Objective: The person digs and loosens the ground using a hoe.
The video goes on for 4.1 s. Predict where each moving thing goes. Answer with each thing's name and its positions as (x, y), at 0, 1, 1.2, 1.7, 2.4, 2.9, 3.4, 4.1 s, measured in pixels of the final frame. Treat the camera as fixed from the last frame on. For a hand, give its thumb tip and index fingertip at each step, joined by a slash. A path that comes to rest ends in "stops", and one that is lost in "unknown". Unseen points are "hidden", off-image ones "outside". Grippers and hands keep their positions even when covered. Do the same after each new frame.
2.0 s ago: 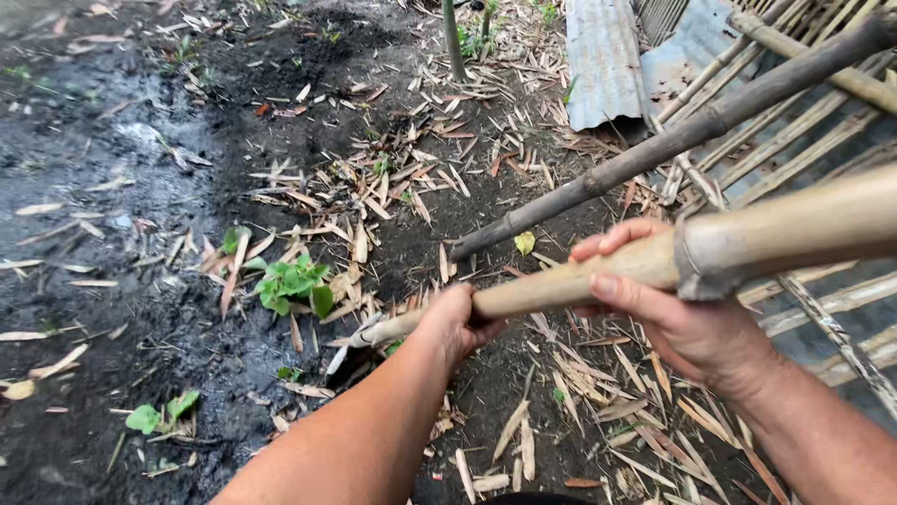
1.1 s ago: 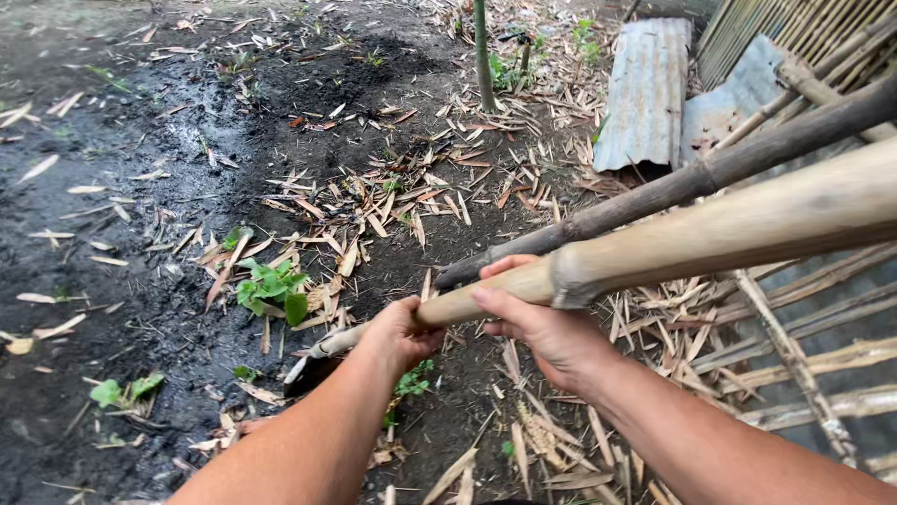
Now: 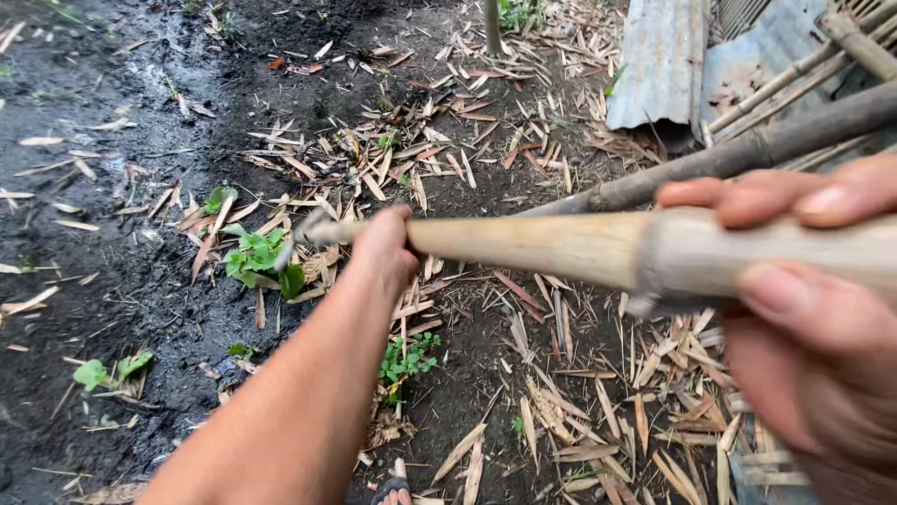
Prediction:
hoe with bamboo handle: (448, 238) (418, 236) (409, 213) (376, 189) (431, 223) (415, 220) (464, 273) (491, 308)
left hand: (405, 207)/(406, 218) (395, 210)/(410, 219) (382, 191)/(395, 200) (370, 169)/(388, 178) (401, 207)/(411, 216) (396, 198)/(414, 208) (432, 249)/(440, 256) (444, 286)/(448, 302)
right hand: (742, 275)/(803, 236) (536, 192)/(551, 160) (563, 203)/(589, 172) (400, 167)/(419, 156) (617, 194)/(622, 156) (442, 237)/(451, 200) (702, 285)/(679, 227) (757, 338)/(733, 288)

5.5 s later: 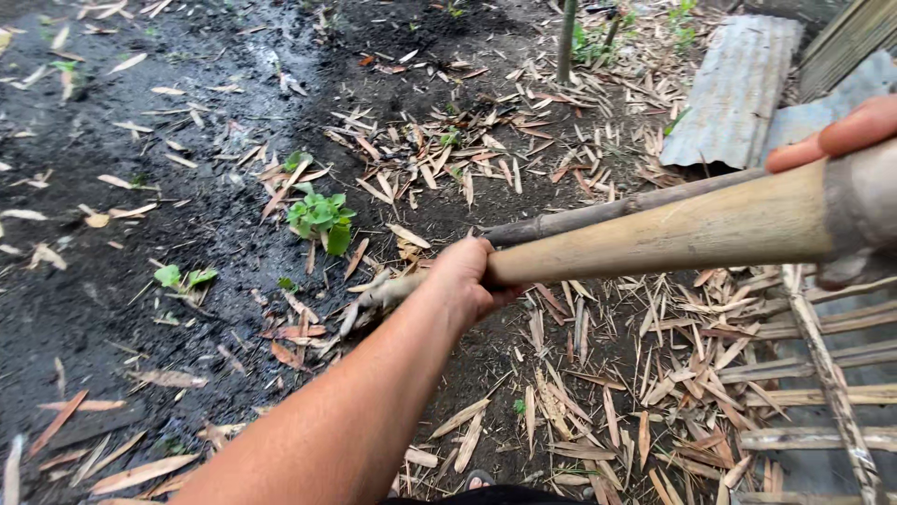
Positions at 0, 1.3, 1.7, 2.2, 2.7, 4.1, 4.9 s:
hoe with bamboo handle: (526, 262) (552, 165) (543, 96) (536, 66) (503, 43) outside outside
left hand: (492, 252)/(496, 252) (544, 197)/(545, 156) (535, 130)/(519, 98) (517, 111)/(503, 86) (509, 69)/(497, 48) (447, 31)/(414, 12) (433, 0)/(439, 17)
right hand: (847, 165)/(867, 107) (631, 118)/(660, 86) (593, 22)/(603, 14) outside unknown

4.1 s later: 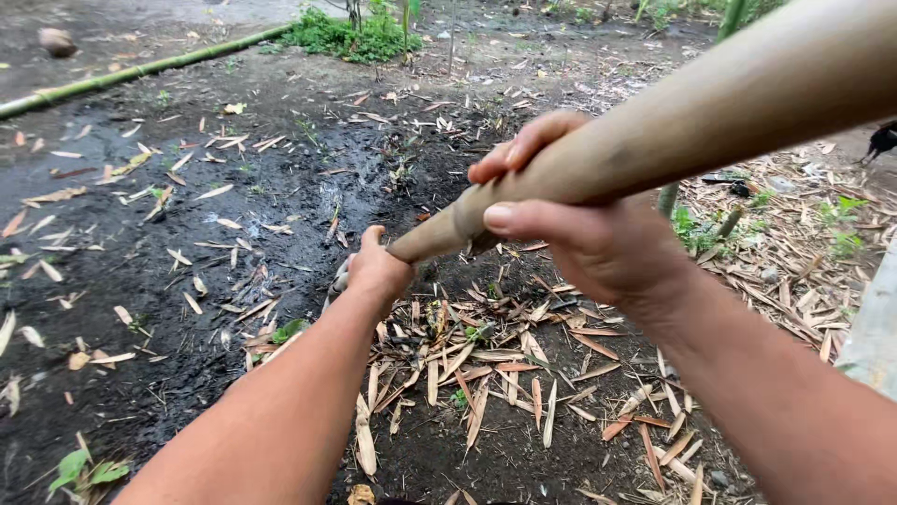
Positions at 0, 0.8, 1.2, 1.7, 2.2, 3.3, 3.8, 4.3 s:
hoe with bamboo handle: (418, 243) (455, 196) (443, 250) (521, 289) (465, 260) (434, 122) (451, 145) (487, 101)
left hand: (416, 273)/(384, 234) (441, 205)/(450, 222) (439, 247)/(446, 265) (514, 296)/(519, 309) (460, 254)/(464, 266) (433, 202)/(436, 189) (380, 211)/(378, 202) (481, 188)/(462, 156)
right hand: (494, 222)/(511, 168) (525, 122)/(544, 103) (463, 221)/(486, 216) (599, 228)/(626, 192) (515, 260)/(544, 222) (487, 35)/(503, 32) (505, 84)/(522, 70) (519, 36)/(532, 23)

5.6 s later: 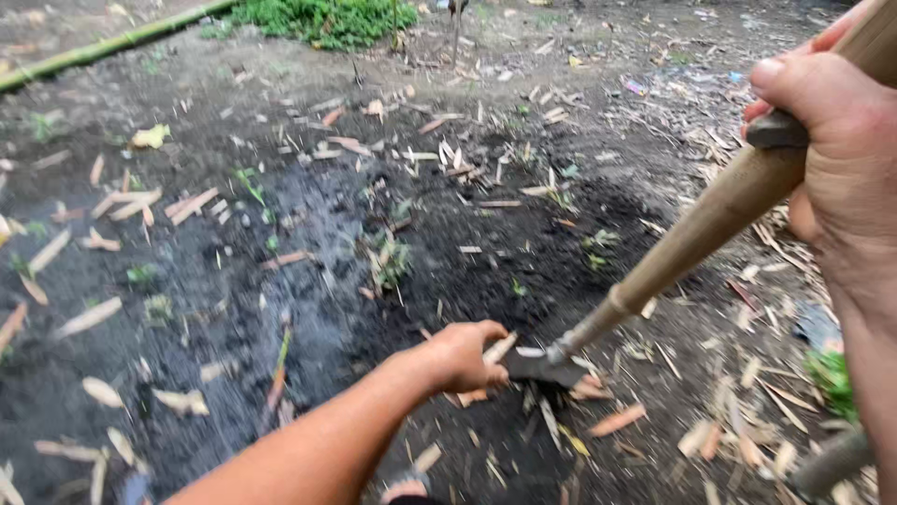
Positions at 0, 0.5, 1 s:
hoe with bamboo handle: (666, 260) (609, 137) (570, 53)
left hand: (506, 378)/(506, 336) (540, 245)/(529, 192) (554, 118)/(545, 96)

